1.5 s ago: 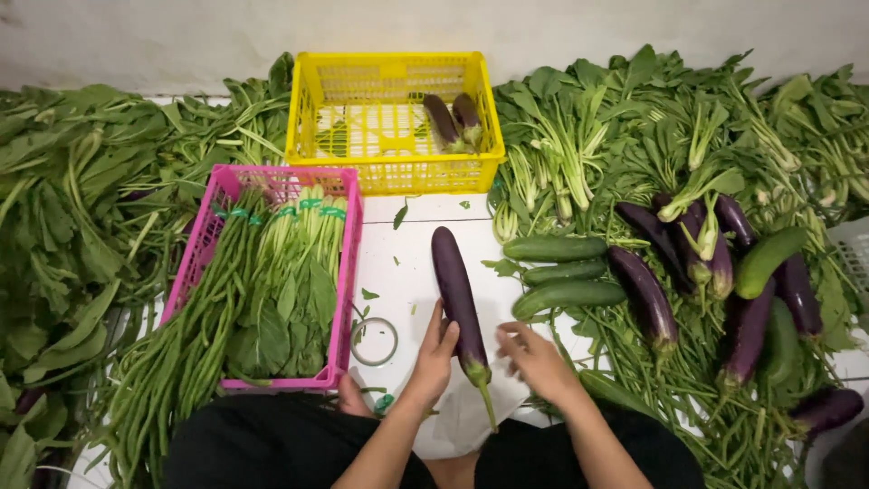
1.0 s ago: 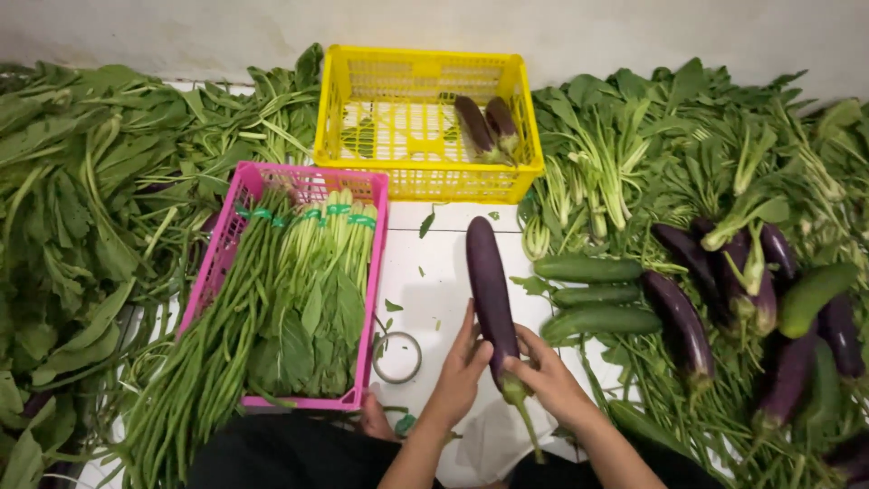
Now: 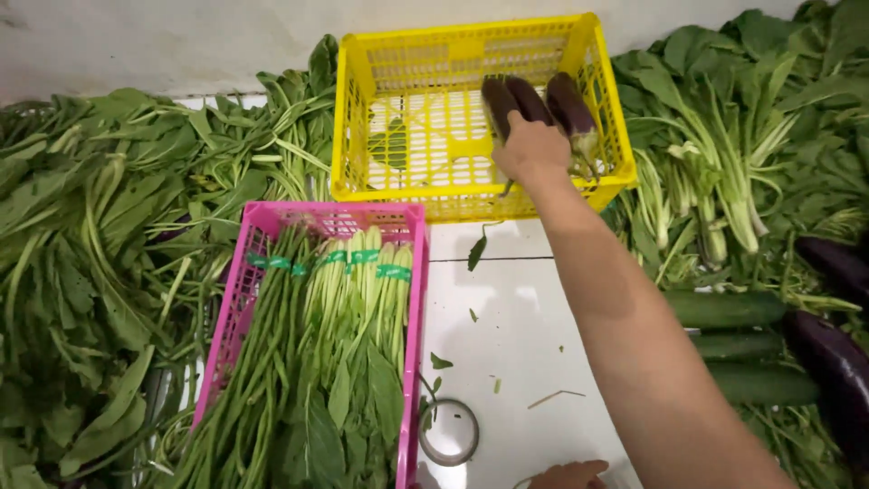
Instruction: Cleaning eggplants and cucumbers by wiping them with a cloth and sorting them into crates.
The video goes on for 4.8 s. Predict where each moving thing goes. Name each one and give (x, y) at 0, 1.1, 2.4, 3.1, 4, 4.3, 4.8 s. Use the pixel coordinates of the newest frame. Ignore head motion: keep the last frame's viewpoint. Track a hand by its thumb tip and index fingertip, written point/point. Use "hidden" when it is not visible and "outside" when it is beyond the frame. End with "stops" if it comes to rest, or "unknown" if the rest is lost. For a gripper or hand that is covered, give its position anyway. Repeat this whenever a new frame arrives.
long purple eggplant: (502, 114) (492, 134) stops
white wiping cloth: hidden outside outside outside outside outside (606, 465)
dark green cucumber: (717, 310) (717, 310) (717, 310) (717, 310) (726, 324) (714, 308) (682, 357)
left hand: (597, 486)/(605, 466) (556, 486)/(569, 462) outside/(573, 450) (561, 463)/(568, 447) (690, 348)/(694, 328) (692, 330)/(696, 292) (698, 386)/(661, 345)
right hand: (507, 150)/(517, 134) outside/(605, 466) (649, 474)/(641, 466) (647, 470)/(640, 450) (622, 459)/(615, 440) (621, 449)/(619, 450) (616, 437)/(615, 419)

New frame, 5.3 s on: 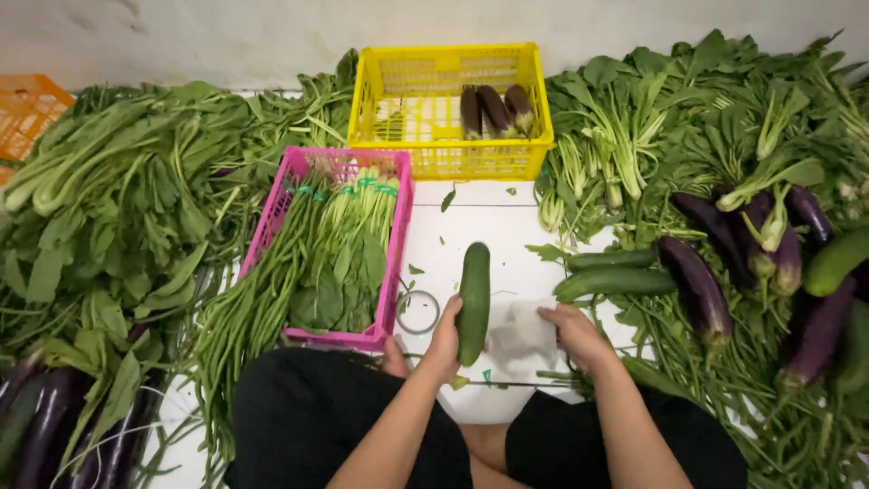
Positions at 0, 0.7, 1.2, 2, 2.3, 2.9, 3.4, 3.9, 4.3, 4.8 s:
white wiping cloth: (521, 337) (481, 296) (508, 270) (492, 321) (519, 275) (517, 279) (515, 261) (534, 263) (526, 263) (552, 273)
dark green cucumber: (474, 303) (476, 302) (494, 320) (471, 298) (494, 308) (492, 307) (496, 328) (509, 333) (505, 324) (514, 320)
left hand: (458, 297)/(468, 290) (466, 302)/(481, 284) (486, 310)/(493, 299) (458, 301)/(464, 288) (482, 308)/(497, 293) (478, 305)/(490, 292) (487, 312)/(498, 294) (503, 323)/(507, 300) (500, 317)/(500, 292) (503, 323)/(503, 298)
right hand: (542, 310)/(540, 317) (486, 347)/(485, 313) (499, 318)/(514, 282) (463, 383)/(475, 352) (497, 311)/(496, 327) (490, 317)/(497, 337) (493, 312)/(516, 273) (528, 292)/(541, 259) (506, 300)/(540, 266) (534, 295)/(546, 270)

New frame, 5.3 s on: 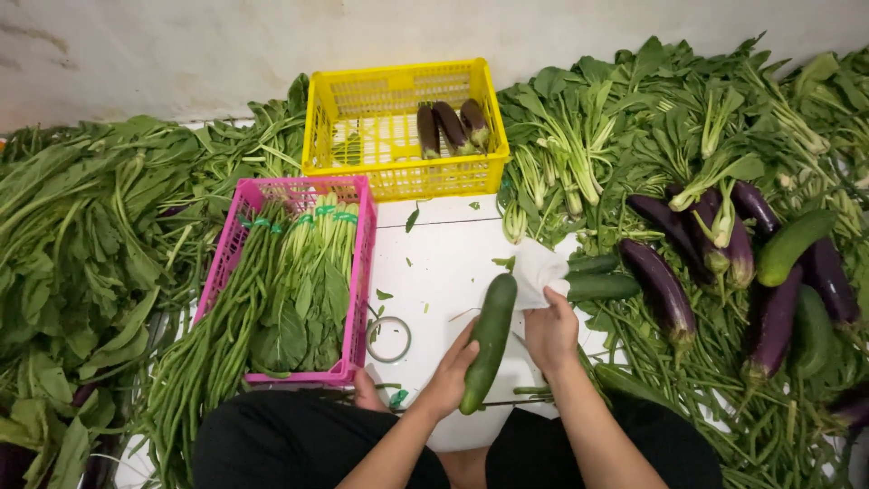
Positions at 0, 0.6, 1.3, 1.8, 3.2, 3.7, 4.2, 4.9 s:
white wiping cloth: (538, 273) (493, 305) (522, 273) (507, 299) (464, 316) (457, 320) (436, 326) (470, 291)
dark green cucumber: (489, 342) (497, 355) (490, 345) (465, 324) (453, 330) (446, 321) (444, 302) (453, 341)
left hand: (474, 346)/(479, 320) (472, 350)/(491, 364) (468, 340)/(492, 327) (449, 324)/(457, 301) (441, 328)/(443, 308) (436, 326)/(436, 302) (422, 336)/(430, 330) (442, 324)/(458, 301)
right hand: (548, 291)/(528, 272) (534, 293)/(518, 299) (564, 280)/(545, 274) (490, 330)/(516, 290) (458, 362)/(454, 336) (451, 374)/(446, 336) (446, 397)/(423, 364) (489, 328)/(476, 287)

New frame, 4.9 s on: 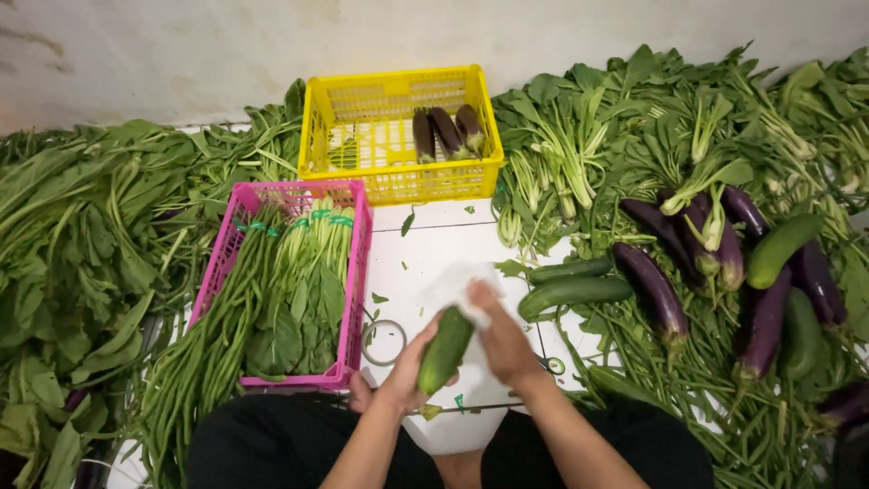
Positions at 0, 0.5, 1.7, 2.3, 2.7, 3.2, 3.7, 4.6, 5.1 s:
white wiping cloth: (464, 292) (476, 285) (483, 301) (504, 312) (516, 307) (529, 302) (509, 285) (460, 298) (446, 319)
dark green cucumber: (448, 342) (446, 341) (448, 356) (487, 371) (497, 376) (495, 359) (496, 357) (447, 339) (445, 317)
left hand: (436, 325)/(453, 302) (432, 323)/(450, 299) (439, 330)/(457, 305) (484, 368)/(467, 326) (492, 384)/(474, 326) (478, 369)/(477, 323) (485, 364)/(490, 331) (434, 330)/(443, 303) (432, 329)/(434, 305)
right hand: (483, 330)/(470, 288) (491, 328)/(477, 285) (473, 358)/(457, 325) (504, 323)/(509, 330) (522, 330)/(527, 343) (540, 300)/(536, 304) (548, 290)/(521, 280) (451, 359)/(442, 317) (438, 378)/(446, 322)

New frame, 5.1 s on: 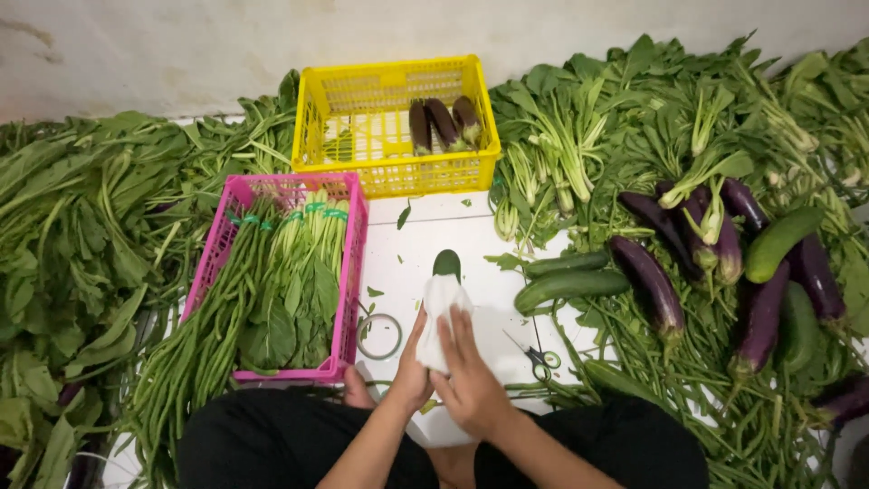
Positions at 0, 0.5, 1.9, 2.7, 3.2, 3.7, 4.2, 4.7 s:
white wiping cloth: (441, 315) (436, 340) (450, 307) (499, 292) (533, 318) (542, 352) (492, 348) (505, 340)
dark green cucumber: (441, 312) (436, 304) (443, 316) (478, 357) (491, 367) (507, 365) (479, 333) (484, 338)
left hand: (427, 325)/(430, 301) (421, 321)/(423, 292) (425, 320)/(441, 301) (477, 360)/(457, 311) (490, 382)/(475, 322) (494, 383)/(485, 326) (470, 341)/(464, 304) (469, 346)/(474, 311)
right hand: (433, 374)/(442, 318) (444, 394)/(427, 346) (462, 370)/(450, 313) (501, 319)/(497, 290) (506, 343)/(517, 355) (527, 322)/(527, 336) (510, 318)/(489, 317) (516, 305)/(491, 305)

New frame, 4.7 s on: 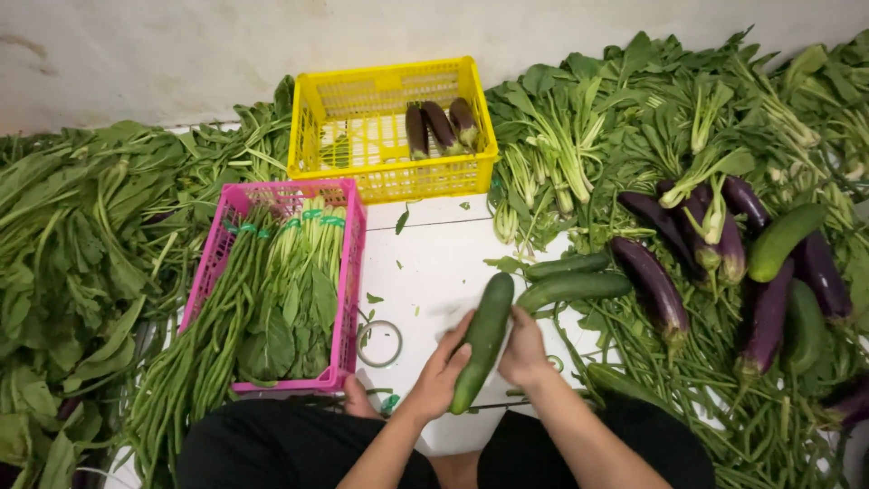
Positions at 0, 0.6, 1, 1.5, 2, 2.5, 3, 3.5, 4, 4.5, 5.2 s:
white wiping cloth: (505, 342) (452, 303) (457, 293) (480, 308) (473, 289) (448, 305) (474, 341) (489, 269) (494, 325) (511, 386) (511, 386)
dark green cucumber: (483, 341) (446, 329) (453, 328) (454, 318) (460, 330) (444, 311) (439, 314) (479, 353) (456, 317) (449, 315) (437, 225)
left hand: (469, 350)/(474, 314) (428, 334)/(434, 316) (437, 327)/(436, 303) (444, 323)/(439, 292) (451, 328)/(447, 297) (429, 322)/(426, 296) (427, 317)/(424, 286) (469, 347)/(473, 318) (442, 321)/(443, 294) (441, 322)/(433, 294) (455, 356)/(457, 334)
right hand: (515, 307)/(491, 307) (453, 354)/(428, 330) (467, 338)/(468, 301) (476, 344)/(467, 357) (477, 343)/(482, 304) (442, 372)/(448, 328) (446, 394)/(446, 362) (493, 296)/(488, 274) (497, 318)/(490, 311) (459, 341)/(463, 325) (444, 263)/(457, 230)

